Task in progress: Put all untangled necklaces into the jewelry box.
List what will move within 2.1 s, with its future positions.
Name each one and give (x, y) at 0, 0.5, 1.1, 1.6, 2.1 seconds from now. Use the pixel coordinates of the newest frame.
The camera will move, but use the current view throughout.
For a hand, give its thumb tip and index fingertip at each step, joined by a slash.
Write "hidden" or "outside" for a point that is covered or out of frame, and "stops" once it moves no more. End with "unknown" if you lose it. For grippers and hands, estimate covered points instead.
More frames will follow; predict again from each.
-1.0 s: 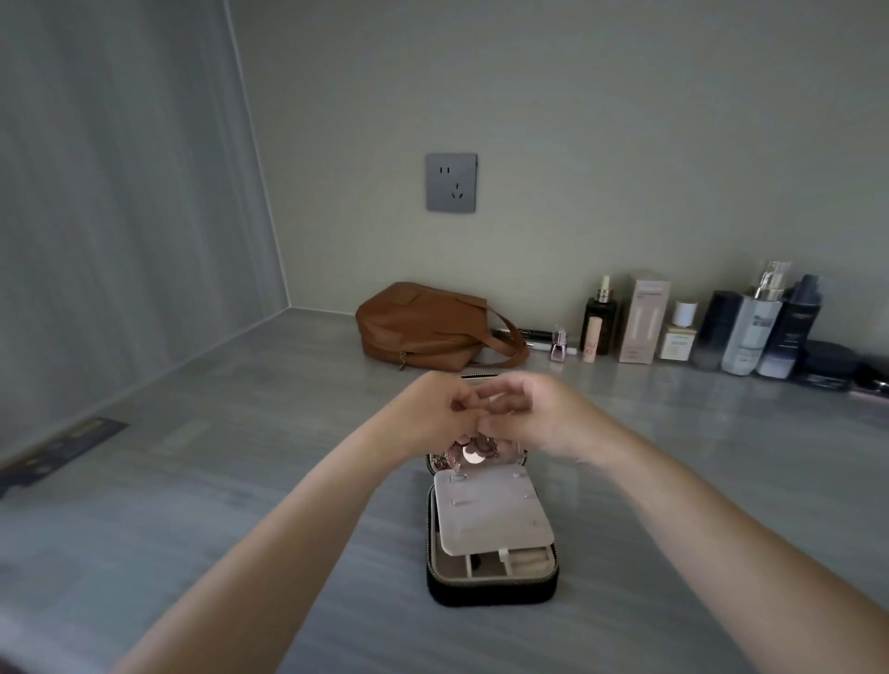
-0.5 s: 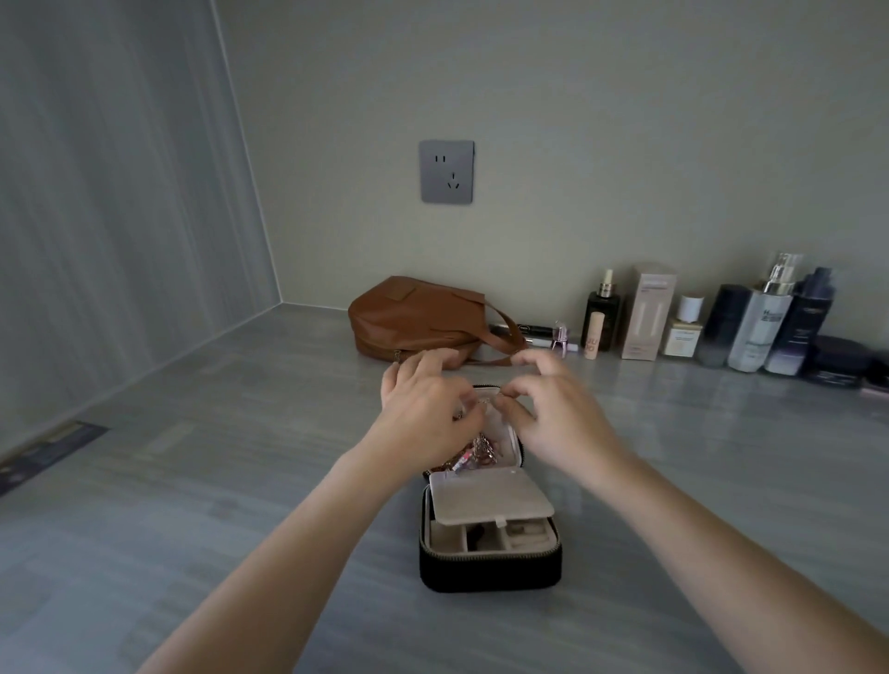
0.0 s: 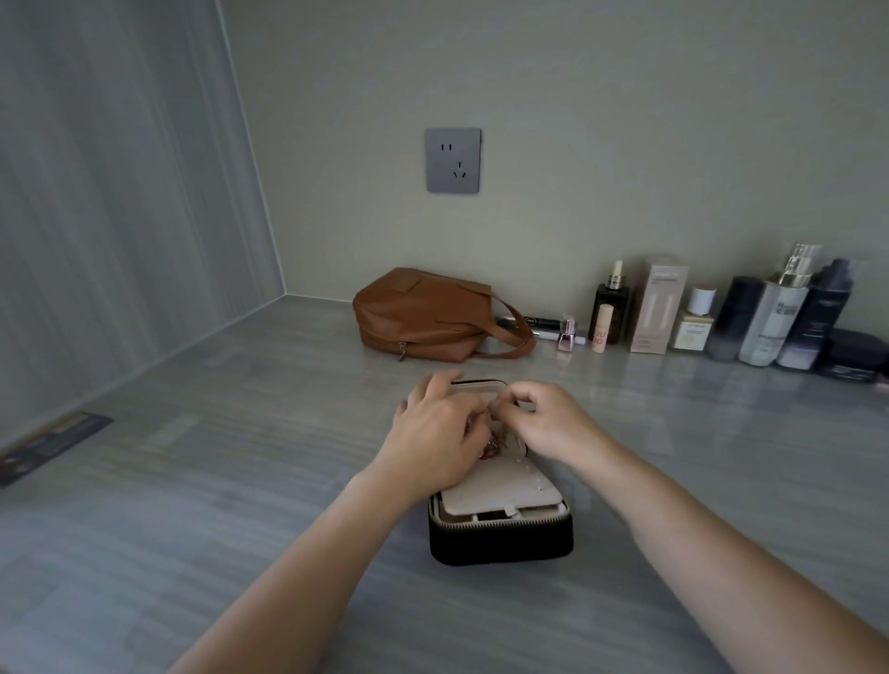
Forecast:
black zippered jewelry box: (497, 484) (499, 504) stops
left hand: (479, 418)/(483, 421) (483, 389)/(463, 408) (492, 393)/(468, 415) (497, 406)/(461, 418) (483, 428)/(439, 357)
right hand: (486, 400)/(486, 416) (505, 383)/(523, 404) (510, 386)/(544, 410) (499, 418)/(533, 438) (504, 442)/(516, 415)

